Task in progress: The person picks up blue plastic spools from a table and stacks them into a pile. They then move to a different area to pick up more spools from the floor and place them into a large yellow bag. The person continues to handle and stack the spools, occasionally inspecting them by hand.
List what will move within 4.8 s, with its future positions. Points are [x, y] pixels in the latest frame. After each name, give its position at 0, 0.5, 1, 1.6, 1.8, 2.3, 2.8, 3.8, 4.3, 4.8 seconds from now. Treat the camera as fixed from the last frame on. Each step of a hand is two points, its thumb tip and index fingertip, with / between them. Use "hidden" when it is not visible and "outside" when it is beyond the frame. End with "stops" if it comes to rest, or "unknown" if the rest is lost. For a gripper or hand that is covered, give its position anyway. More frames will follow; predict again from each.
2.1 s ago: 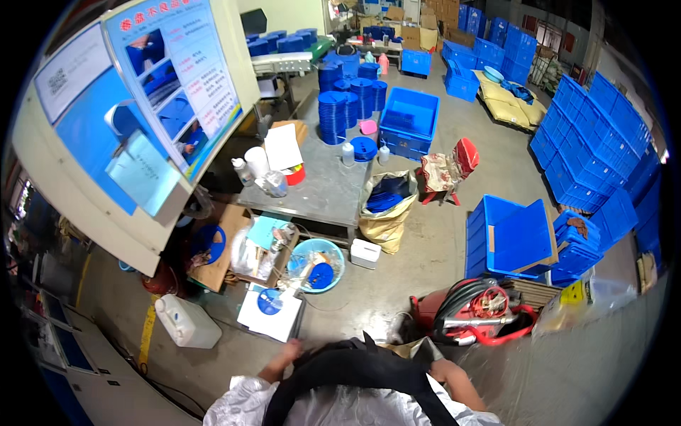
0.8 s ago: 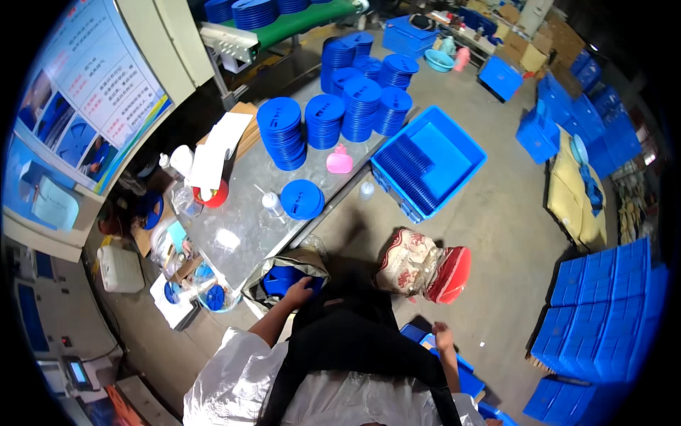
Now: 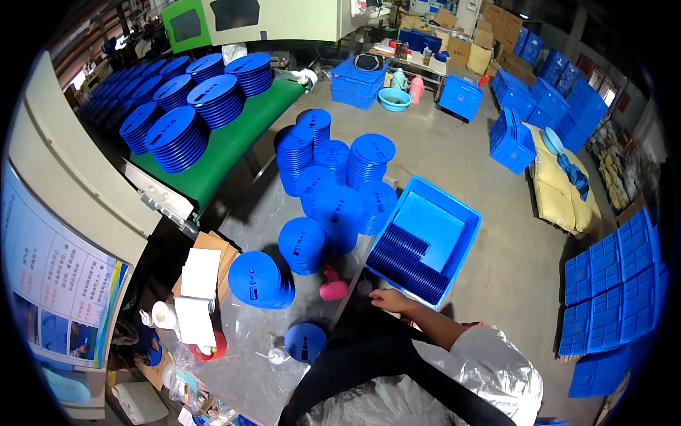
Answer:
stack of blue plastic discs: [177, 141] [177, 141] [177, 147] [197, 70] [207, 78] [204, 82] [232, 83] [294, 192] [272, 207] [275, 220]
stack of blue plastic discs: [216, 101] [216, 101] [216, 101] [216, 101] [216, 101] [226, 110] [244, 107] hidden hidden hidden
left hand: [309, 358]/[312, 354] [218, 302]/[244, 294] [137, 163]/[153, 158] [156, 79]/[172, 76] [169, 89]/[177, 94] [177, 102]/[193, 104] [199, 101]/[214, 97] [265, 214]/[269, 210] [253, 209]/[260, 202] [247, 223]/[256, 214]
right hand: [371, 303]/[370, 295] [266, 180]/[258, 181] [197, 116]/[200, 127] [221, 41]/[212, 52] [233, 47]/[222, 61] [250, 79]/[244, 94] [265, 69]/[246, 80] [317, 185]/[307, 184] [289, 194]/[284, 193] [285, 209]/[282, 211]

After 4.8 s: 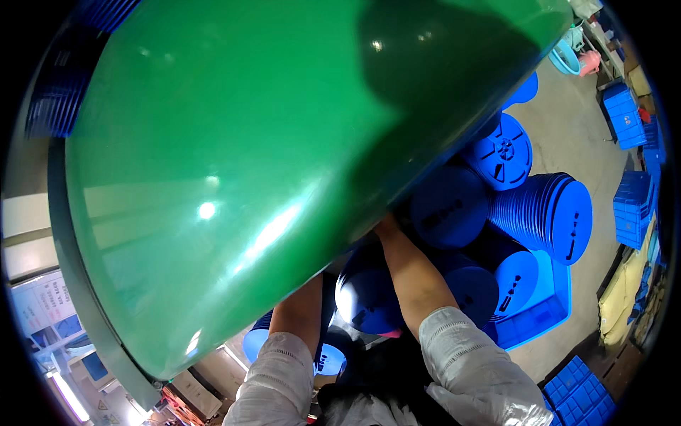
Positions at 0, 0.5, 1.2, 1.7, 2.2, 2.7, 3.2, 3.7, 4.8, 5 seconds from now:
stack of blue plastic discs: hidden hidden hidden hidden [514, 230] [466, 212] [468, 215] [468, 215] hidden hidden

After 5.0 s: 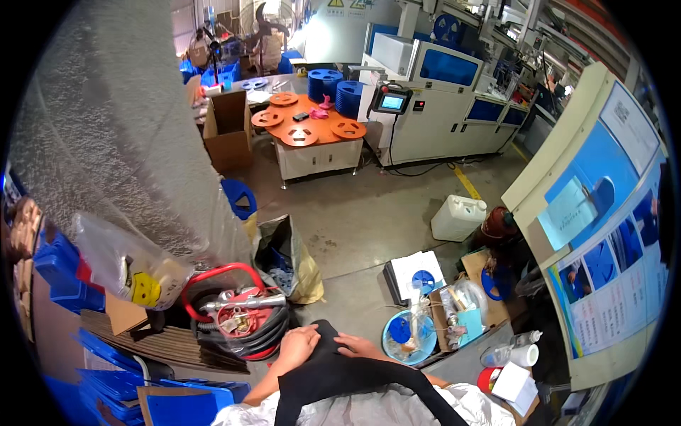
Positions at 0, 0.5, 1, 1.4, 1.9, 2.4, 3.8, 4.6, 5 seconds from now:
blue plastic spool: [325, 75] [325, 75] [325, 75] [325, 75] [325, 75] [325, 75] [308, 70] [258, 74] [257, 73]
left hand: [319, 338]/[316, 338] [332, 203]/[329, 205] [297, 182]/[295, 187] [273, 206]/[273, 211] [238, 170]/[240, 174] [244, 173]/[246, 178] [272, 124]/[273, 125] [256, 87]/[259, 88] [253, 84]/[254, 88]
right hand: [340, 351]/[337, 340] [380, 239]/[378, 238] [388, 200]/[387, 204] [389, 195]/[388, 200] [358, 171]/[359, 178] [348, 155]/[350, 162] [308, 79]/[311, 78] [258, 88]/[264, 87] [269, 83]/[263, 88]

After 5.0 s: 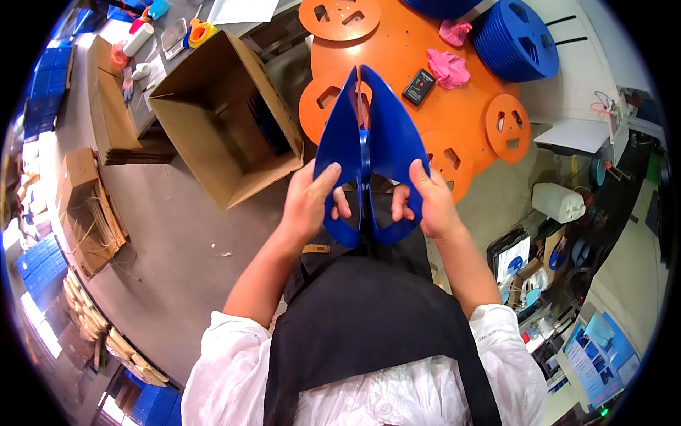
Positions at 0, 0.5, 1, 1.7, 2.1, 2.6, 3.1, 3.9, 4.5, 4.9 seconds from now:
blue plastic spool: [365, 154] [380, 163] [387, 162] [381, 142] [377, 143] [356, 144] [371, 168] [360, 178] [362, 182] [360, 160]
left hand: [339, 163]/[348, 169] [337, 170]/[341, 179] [278, 167]/[289, 176] [335, 161]/[340, 164] [293, 141]/[335, 131] [305, 128]/[331, 131] [358, 216]/[359, 184] [336, 197]/[342, 182] [329, 206]/[332, 187] [343, 181]/[346, 164]
right hand: [418, 157]/[395, 173] [444, 164]/[421, 179] [485, 155]/[453, 165] [437, 159]/[412, 166] [393, 202]/[399, 167] [385, 229]/[375, 192] [387, 178]/[384, 149] [405, 184]/[384, 190] [422, 180]/[396, 180] [386, 178]/[381, 169]

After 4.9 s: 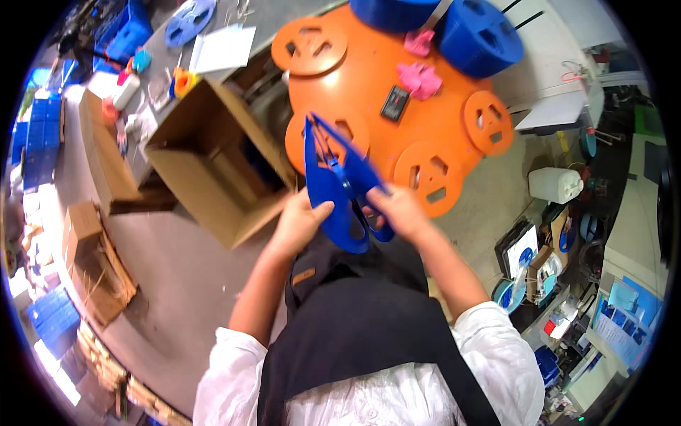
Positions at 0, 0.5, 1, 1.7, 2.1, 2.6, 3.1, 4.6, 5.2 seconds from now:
blue plastic spool: [344, 181] [342, 151] [322, 211] [274, 311] [243, 362] [182, 340] [141, 315] [47, 180] [48, 150]
blue plastic spool: hidden outside outside [212, 292] [166, 350] [91, 311] [57, 266] [46, 158] [42, 132]
left hand: [332, 204]/[333, 188] [337, 189]/[342, 180] [329, 277]/[321, 271] [299, 327]/[291, 320] [264, 359]/[260, 358] [197, 344]/[197, 343] [149, 313]/[150, 310] [51, 179]/[51, 177] [52, 153]/[53, 152]
right hand: [371, 193]/[367, 187] [382, 172]/[369, 167] [418, 13]/[417, 1] [270, 202]/[267, 206] [171, 293]/[177, 294] [109, 285]/[113, 283] [72, 240]/[76, 241] [59, 139]/[62, 141] [62, 120]/[64, 122]

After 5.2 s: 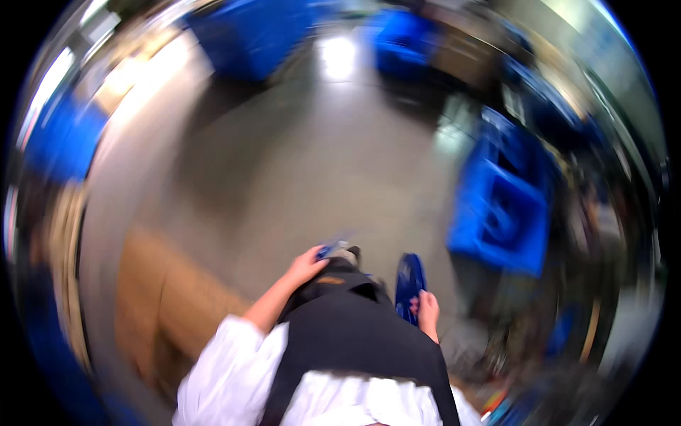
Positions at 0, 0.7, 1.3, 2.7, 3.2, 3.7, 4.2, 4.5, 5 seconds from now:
blue plastic spool: [331, 250] [461, 246] [468, 401] [467, 424] stops
blue plastic spool: [410, 288] [411, 331] [351, 328] [486, 301] [515, 292] [536, 301] [551, 304] [559, 283] [580, 277]
left hand: [327, 258]/[323, 243] [447, 248]/[449, 249] [451, 376]/[450, 391] [485, 224]/[484, 222] [525, 289]/[515, 286] [517, 306]/[531, 296] [535, 299]/[552, 299] [542, 278]/[555, 275] [566, 280]/[571, 278]
right hand: [423, 289]/[419, 292] [416, 336]/[408, 333] [345, 331]/[342, 324] [476, 309]/[473, 315] [504, 307]/[502, 310] [525, 309]/[528, 315] [538, 304]/[528, 302] [544, 278]/[544, 281] [573, 282]/[579, 285]

